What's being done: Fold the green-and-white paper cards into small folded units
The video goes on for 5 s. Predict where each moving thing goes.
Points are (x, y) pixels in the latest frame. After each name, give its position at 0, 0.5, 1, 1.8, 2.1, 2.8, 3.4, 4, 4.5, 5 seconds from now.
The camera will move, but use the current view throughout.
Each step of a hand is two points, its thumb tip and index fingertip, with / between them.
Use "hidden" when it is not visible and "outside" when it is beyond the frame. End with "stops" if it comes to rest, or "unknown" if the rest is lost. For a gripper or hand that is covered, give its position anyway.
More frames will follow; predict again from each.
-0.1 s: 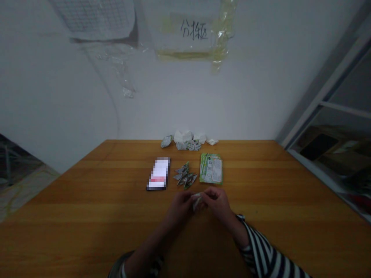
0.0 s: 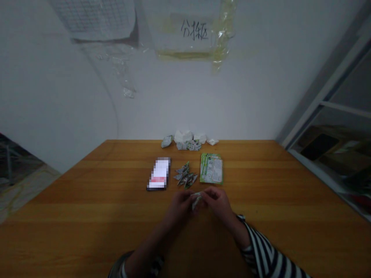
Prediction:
green-and-white folded paper card: (197, 200) (200, 204) (199, 194) (197, 189) (197, 192) (197, 195) (201, 193) (201, 197) (200, 192) (201, 191)
left hand: (200, 195)/(198, 202) (203, 204)/(202, 190) (196, 195)/(198, 195) (199, 193)/(192, 195) (198, 195)/(190, 187) (199, 195)/(204, 188) (201, 206)/(204, 185) (198, 192)/(199, 199) (200, 197)/(199, 186) (200, 197)/(199, 184)
right hand: (201, 194)/(202, 194) (201, 195)/(201, 200) (199, 196)/(200, 198) (201, 191)/(206, 196) (200, 193)/(204, 187) (199, 196)/(196, 186) (204, 195)/(202, 179) (204, 191)/(202, 185) (202, 202)/(201, 182) (206, 200)/(201, 182)

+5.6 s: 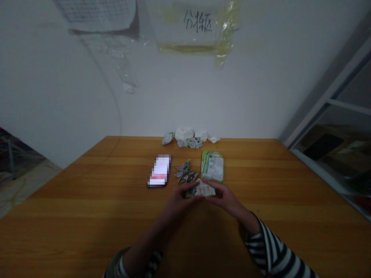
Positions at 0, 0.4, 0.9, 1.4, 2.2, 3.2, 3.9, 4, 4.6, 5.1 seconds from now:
left hand: (201, 197)/(200, 183) (198, 191)/(199, 184) (197, 191)/(198, 190) (201, 199)/(202, 185) (199, 193)/(200, 186) (199, 193)/(200, 188) (199, 189)/(195, 180) (196, 185)/(194, 179) (199, 191)/(199, 180) (199, 196)/(201, 184)
right hand: (207, 200)/(202, 181) (205, 203)/(201, 182) (201, 201)/(200, 181) (206, 198)/(203, 183) (203, 192)/(200, 186) (205, 190)/(206, 191) (205, 190)/(202, 178) (207, 188)/(203, 177) (213, 183)/(208, 177) (210, 186)/(207, 185)

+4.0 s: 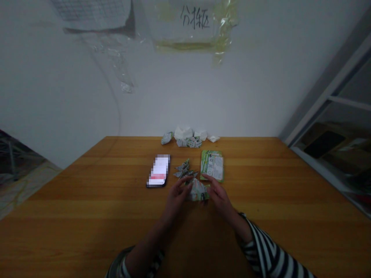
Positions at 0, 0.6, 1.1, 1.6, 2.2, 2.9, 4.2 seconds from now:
green-and-white folded paper card: (199, 192) (203, 185) (206, 186) (201, 190) (199, 188) (198, 189) (202, 194)
left hand: (195, 185)/(193, 178) (198, 191)/(198, 180) (199, 196)/(201, 183) (194, 187)/(195, 182) (198, 194)/(198, 184) (194, 191)/(196, 185) (197, 199)/(205, 193)
right hand: (206, 188)/(202, 177) (212, 183)/(207, 177) (210, 186)/(206, 184) (207, 192)/(203, 176) (202, 195)/(201, 185) (204, 195)/(200, 187) (206, 189)/(203, 195)

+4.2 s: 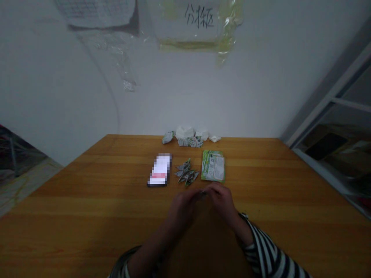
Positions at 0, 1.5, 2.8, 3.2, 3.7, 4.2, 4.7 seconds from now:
green-and-white folded paper card: (203, 194) (204, 197) (199, 190) (196, 189) (202, 192) (203, 191) (200, 194)
left hand: (198, 199)/(206, 193) (205, 196)/(211, 198) (197, 192)/(199, 181) (197, 190)/(198, 178) (200, 191)/(201, 180) (201, 191)/(203, 179) (200, 192)/(203, 188)
right hand: (207, 189)/(205, 195) (209, 189)/(210, 195) (207, 194)/(199, 190) (204, 193)/(200, 191) (200, 196)/(204, 185) (200, 198)/(204, 179) (203, 191)/(203, 186)

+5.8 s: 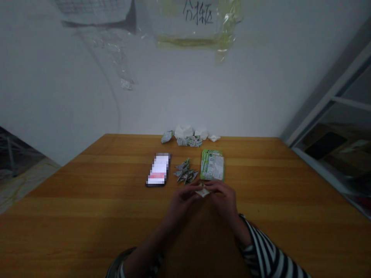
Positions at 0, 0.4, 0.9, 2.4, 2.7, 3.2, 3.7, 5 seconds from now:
green-and-white folded paper card: (202, 192) (198, 194) (199, 193) (198, 198) (196, 198) (200, 193) stops
left hand: (202, 196)/(202, 187) (198, 191)/(201, 188) (195, 196)/(199, 184) (196, 190)/(196, 196) (195, 189)/(194, 193) (197, 189)/(196, 198) (198, 191)/(195, 195) (198, 195)/(199, 189)
right hand: (210, 191)/(205, 190) (206, 195)/(199, 192) (200, 192)/(198, 185) (200, 193)/(200, 201) (199, 191)/(200, 198) (198, 199)/(199, 194) (203, 197)/(199, 192) (206, 196)/(205, 190)

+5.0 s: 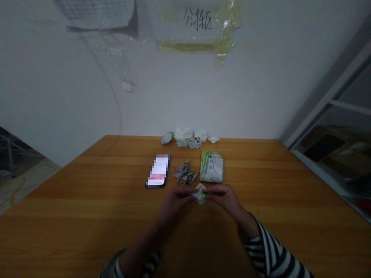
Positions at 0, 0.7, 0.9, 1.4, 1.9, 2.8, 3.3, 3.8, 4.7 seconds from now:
green-and-white folded paper card: (200, 194) (201, 192) (199, 193) (199, 192) (199, 194) (189, 187) (198, 199) (200, 189) (198, 198)
left hand: (197, 197)/(198, 191) (197, 190)/(197, 188) (196, 189)/(194, 180) (197, 191)/(199, 195) (197, 191)/(198, 196) (189, 183)/(192, 192) (196, 191)/(199, 196) (195, 193)/(195, 191) (199, 191)/(199, 191)
right hand: (206, 197)/(204, 192) (205, 188)/(203, 186) (204, 188)/(204, 181) (200, 190)/(200, 187) (201, 190)/(198, 198) (200, 201)/(190, 189) (203, 199)/(201, 198) (204, 194)/(204, 193) (201, 194)/(202, 190)

